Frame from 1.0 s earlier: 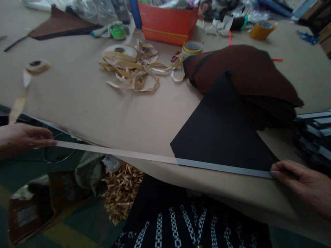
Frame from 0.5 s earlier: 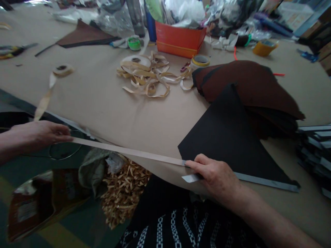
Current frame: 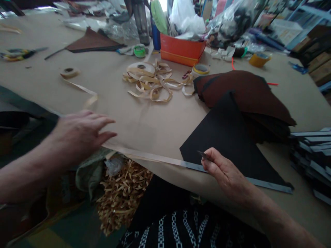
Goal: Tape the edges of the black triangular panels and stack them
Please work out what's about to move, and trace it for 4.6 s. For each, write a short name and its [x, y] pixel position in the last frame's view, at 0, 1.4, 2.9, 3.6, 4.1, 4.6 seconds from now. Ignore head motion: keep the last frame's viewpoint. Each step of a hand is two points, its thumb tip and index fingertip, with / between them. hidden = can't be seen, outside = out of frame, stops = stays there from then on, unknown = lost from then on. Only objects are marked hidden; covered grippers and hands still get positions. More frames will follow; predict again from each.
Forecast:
black triangular panel: [230, 141] [230, 141] [243, 194] [237, 181] stops
beige tape strip with roll: [140, 154] [189, 169] [209, 184] [228, 181] [233, 157] [229, 158]
small blade with yellow handle: [204, 156] [198, 184] [326, 230] [250, 177] [300, 164] [292, 164]
left hand: [128, 138]/[127, 131] [189, 173]/[182, 179] [216, 184]/[202, 188] [228, 183]/[218, 187] [211, 155]/[199, 159] [205, 154]/[190, 157]
right hand: [203, 162]/[201, 166] [196, 170]/[190, 156] [296, 230]/[303, 240] [242, 185]/[246, 191] [294, 167]/[298, 174] [289, 167]/[289, 172]

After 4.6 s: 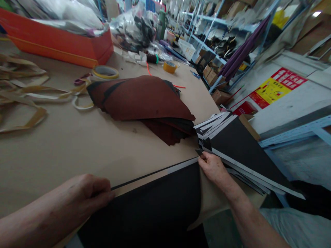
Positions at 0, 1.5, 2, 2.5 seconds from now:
beige tape strip with roll: [153, 177] hidden hidden outside
small blade with yellow handle: [201, 154] hidden hidden [95, 201]

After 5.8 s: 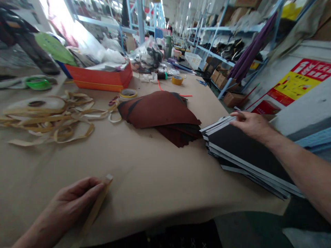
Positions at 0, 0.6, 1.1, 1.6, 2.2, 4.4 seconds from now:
black triangular panel: [251, 148] [221, 148] stops
black triangular panel with brown back: [160, 109] [156, 105] [154, 136] [153, 178] [151, 173] [151, 173]
beige tape strip with roll: [103, 191] [102, 192] [85, 202] [64, 216] [139, 208] [155, 201]
small blade with yellow handle: hidden hidden hidden [130, 144] [161, 190] [206, 186]
left hand: [107, 186]/[105, 189] [105, 188]/[104, 194] [88, 194]/[86, 203] [70, 206]/[70, 215] [136, 210]/[128, 222] [119, 211]/[103, 226]
right hand: [229, 122]/[228, 118] [177, 110]/[177, 113] unknown

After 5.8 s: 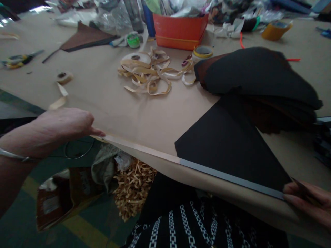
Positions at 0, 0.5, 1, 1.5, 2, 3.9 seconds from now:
black triangular panel with brown back: [230, 148] [230, 148] [230, 148] [230, 148] [230, 148] [248, 182]
beige tape strip with roll: hidden [145, 150] [137, 145] [139, 152] [172, 157] [211, 179]

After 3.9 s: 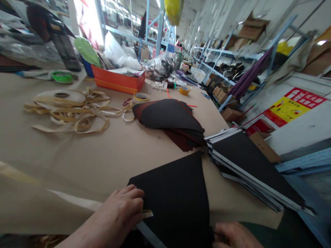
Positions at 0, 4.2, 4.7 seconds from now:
beige tape strip with roll: [145, 214] hidden [66, 220]

